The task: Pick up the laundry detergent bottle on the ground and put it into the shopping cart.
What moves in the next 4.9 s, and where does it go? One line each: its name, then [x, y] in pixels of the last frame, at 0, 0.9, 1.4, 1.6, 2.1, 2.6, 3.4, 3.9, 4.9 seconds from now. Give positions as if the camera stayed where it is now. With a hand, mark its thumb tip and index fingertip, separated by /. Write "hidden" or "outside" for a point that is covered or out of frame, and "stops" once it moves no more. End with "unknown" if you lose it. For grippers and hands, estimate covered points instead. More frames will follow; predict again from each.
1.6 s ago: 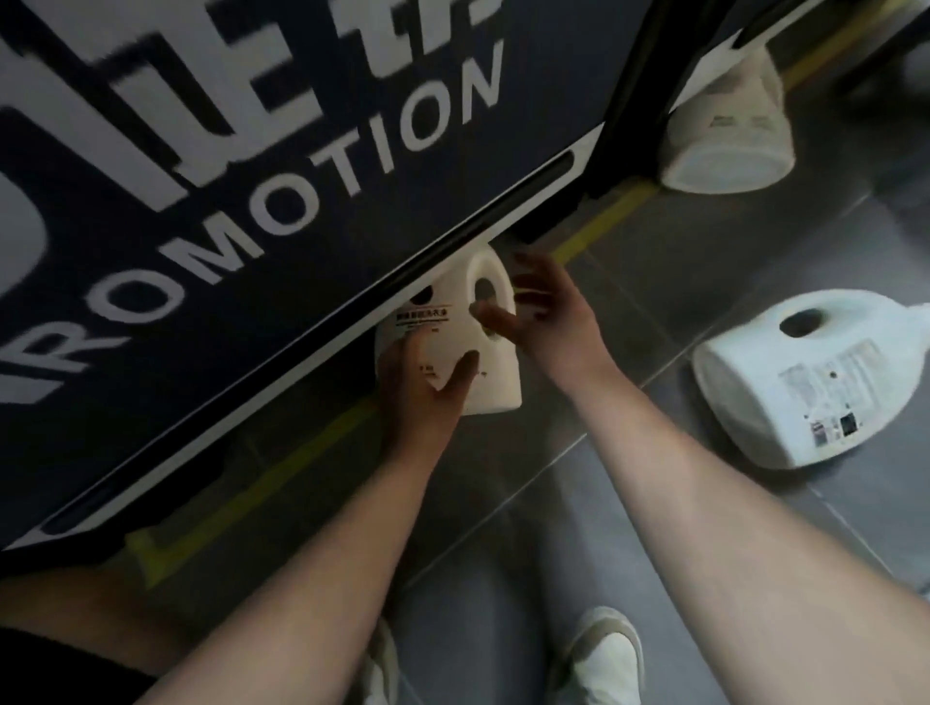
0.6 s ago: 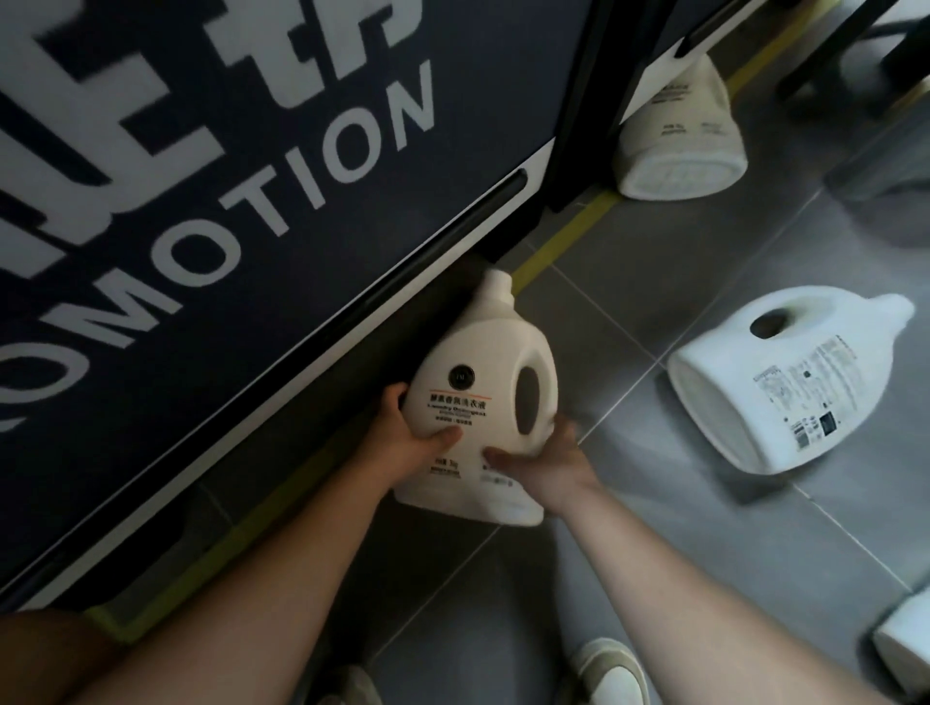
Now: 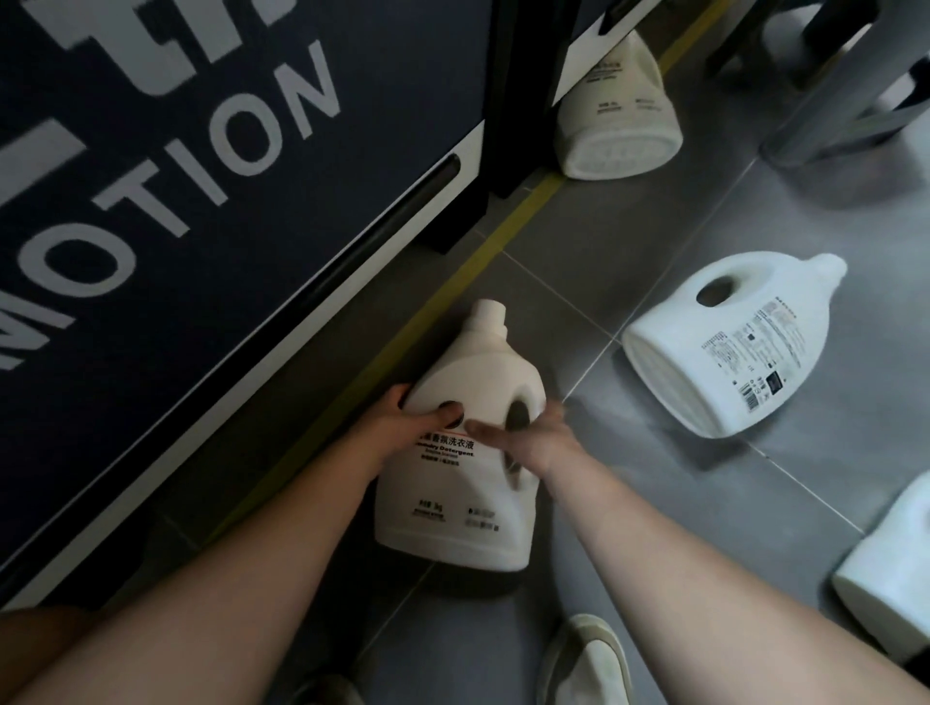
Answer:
white laundry detergent bottle: [465, 448] [489, 308] [487, 353] [488, 382] [484, 380] [486, 369] hidden hidden hidden
left hand: [466, 404]/[421, 384] [474, 326]/[427, 252] [468, 414]/[442, 289] [464, 446]/[452, 321] [477, 449]/[459, 317] [481, 438]/[458, 298] unknown
right hand: [466, 424]/[542, 402] [485, 343]/[585, 273] [491, 408]/[554, 310] [484, 439]/[548, 343] [471, 447]/[532, 328] [474, 426]/[527, 312] unknown

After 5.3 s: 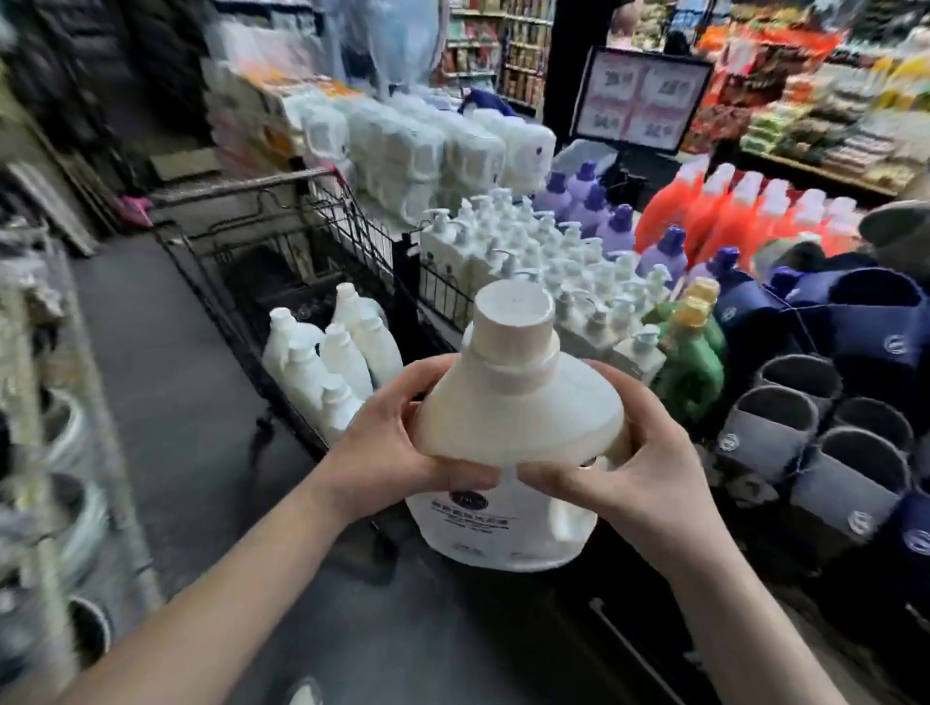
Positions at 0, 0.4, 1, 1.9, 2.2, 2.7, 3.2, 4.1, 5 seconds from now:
white laundry detergent bottle: [516, 433] [276, 316] [265, 224] [348, 266] [359, 292] [373, 331] [388, 386] [377, 387] [297, 224]
left hand: [489, 496]/[481, 383] [289, 381]/[299, 291] [271, 276]/[289, 217] [342, 304]/[366, 261] [348, 322]/[382, 293] [357, 349]/[383, 328] [368, 399]/[392, 378] [350, 391]/[388, 376] [388, 166]/[429, 127]
right hand: [525, 487]/[562, 371] [295, 373]/[335, 290] [274, 267]/[318, 216] [346, 310]/[382, 276] [341, 310]/[391, 299] [358, 350]/[379, 312] [361, 377]/[399, 374] [368, 392]/[396, 373] [393, 162]/[439, 134]

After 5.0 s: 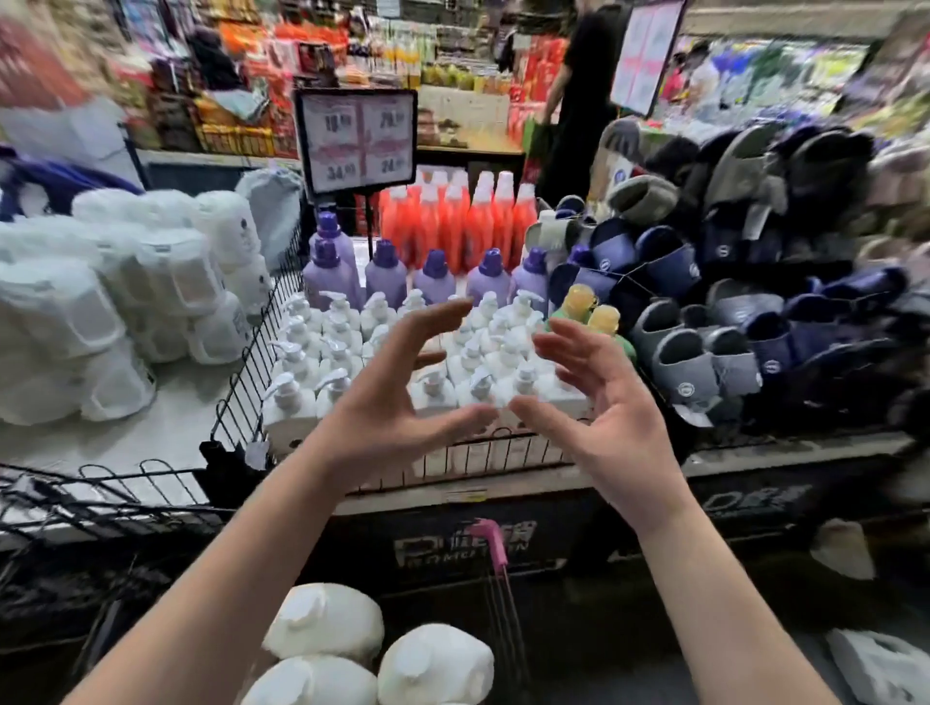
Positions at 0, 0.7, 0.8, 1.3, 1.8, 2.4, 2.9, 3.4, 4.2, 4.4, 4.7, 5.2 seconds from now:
white laundry detergent bottle: [879, 667] [879, 667] [879, 667] [879, 667] [879, 667] [879, 667] [879, 667] [879, 667] [881, 673] [876, 676] [870, 678] [865, 681]
left hand: [492, 417]/[468, 314] outside outside outside outside outside outside outside [916, 668]/[882, 631] [894, 665]/[868, 632] [902, 674]/[848, 638] [907, 672]/[869, 644]
right hand: [513, 408]/[544, 324] outside outside outside outside outside outside outside [920, 678]/outside [909, 676]/outside [916, 675]/[925, 702] [898, 683]/outside

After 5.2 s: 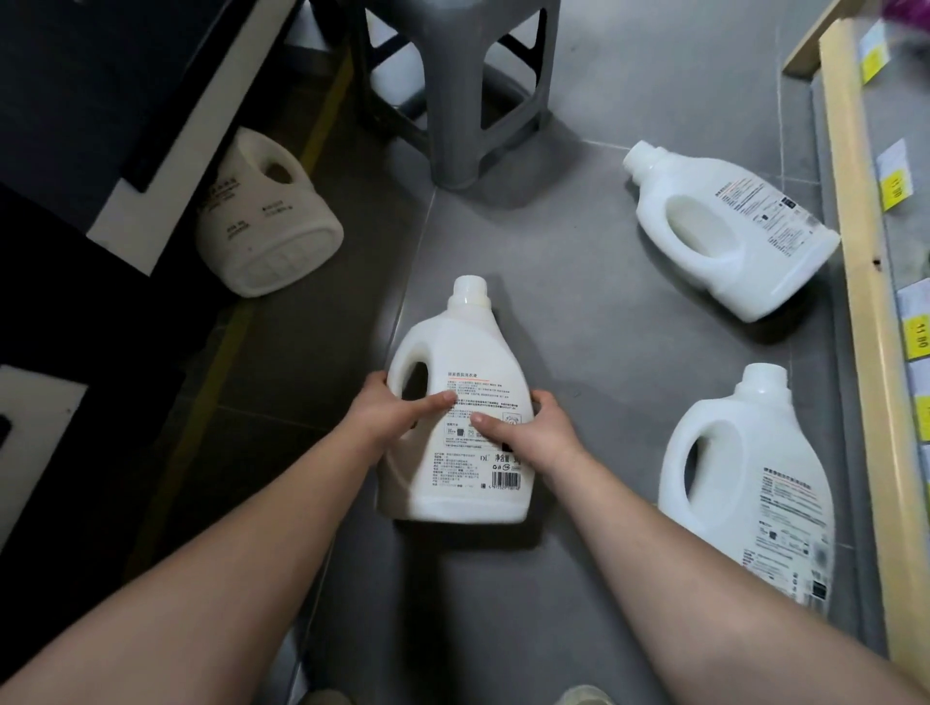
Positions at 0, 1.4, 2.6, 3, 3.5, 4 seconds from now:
white laundry detergent bottle: [458, 414] [439, 381] hidden hidden hidden hidden
left hand: [460, 397]/[406, 382] [422, 444]/[416, 319] unknown
right hand: [467, 427]/[512, 402] [446, 453]/[485, 330] unknown

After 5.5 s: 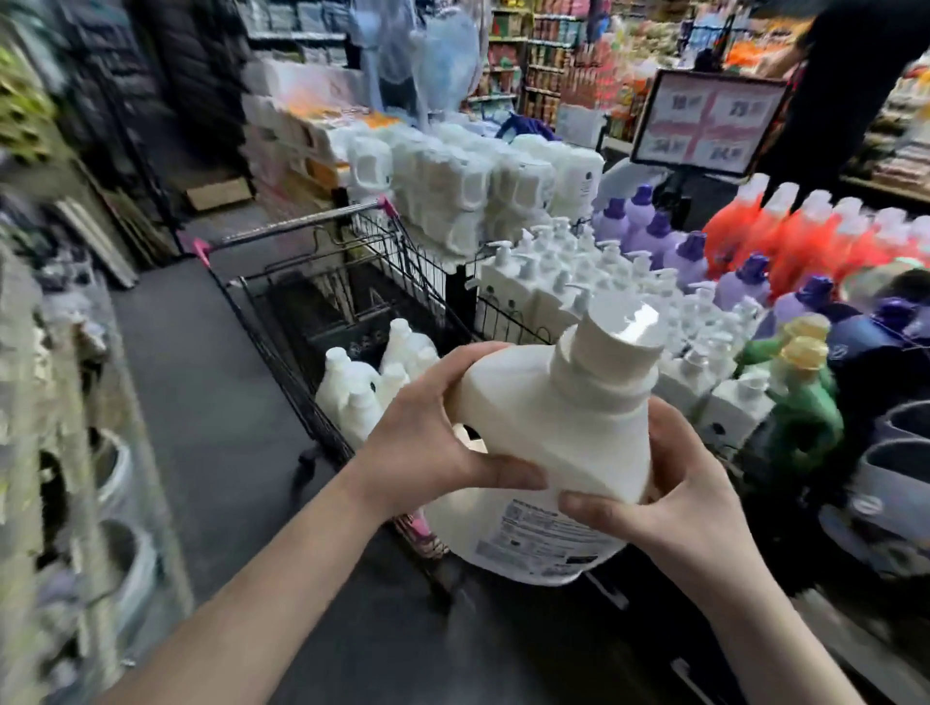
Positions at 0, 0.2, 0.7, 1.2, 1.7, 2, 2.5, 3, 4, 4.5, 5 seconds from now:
white laundry detergent bottle: [545, 443] [434, 365] [390, 288] [411, 257] [460, 287] [476, 316] [489, 365] [487, 401] [473, 393] stops
left hand: [537, 484]/[524, 356] [441, 402]/[437, 297] [396, 312]/[397, 242] [412, 288]/[423, 236] [452, 314]/[475, 271] [462, 337]/[489, 304] [472, 390]/[493, 357] [475, 416]/[492, 391] [494, 337]/[518, 305] [523, 141]/[556, 79] [547, 189]/[620, 127]
right hand: [565, 525]/[600, 402] [463, 431]/[504, 341] [411, 332]/[449, 276] [421, 301]/[460, 263] [459, 330]/[501, 291] [469, 358]/[508, 322] [470, 394]/[509, 367] [472, 428]/[502, 409] [497, 339]/[534, 321] [537, 143]/[600, 95] [546, 212]/[628, 167]

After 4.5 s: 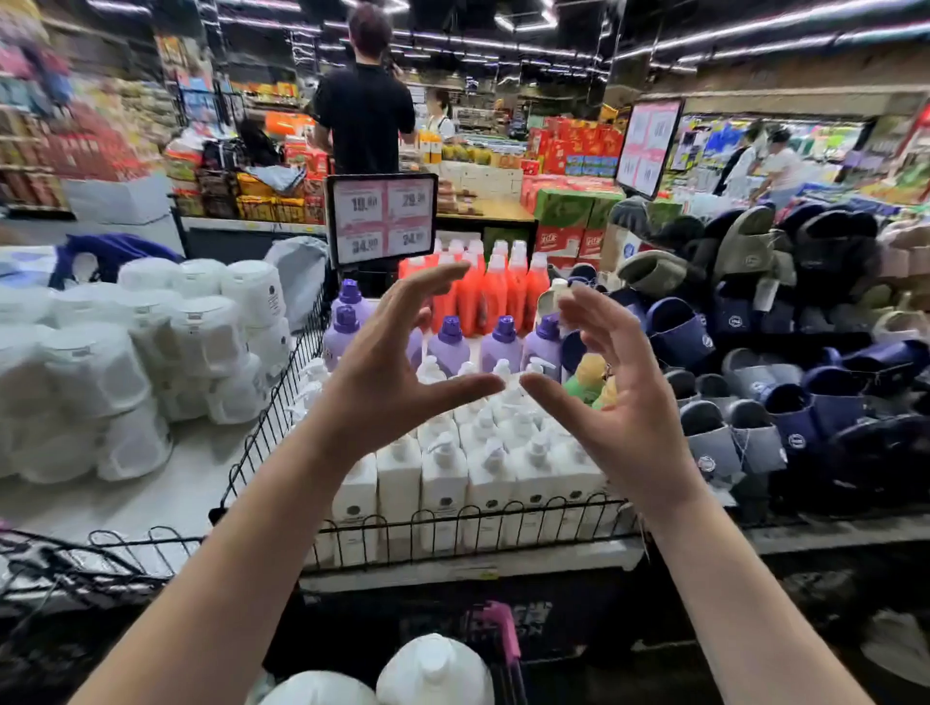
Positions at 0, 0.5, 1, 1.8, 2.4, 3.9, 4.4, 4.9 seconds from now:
left hand: [495, 390]/[461, 279] [718, 489]/[697, 356] outside outside outside outside outside outside
right hand: [528, 388]/[569, 299] [781, 534]/[867, 440] outside outside outside outside outside outside

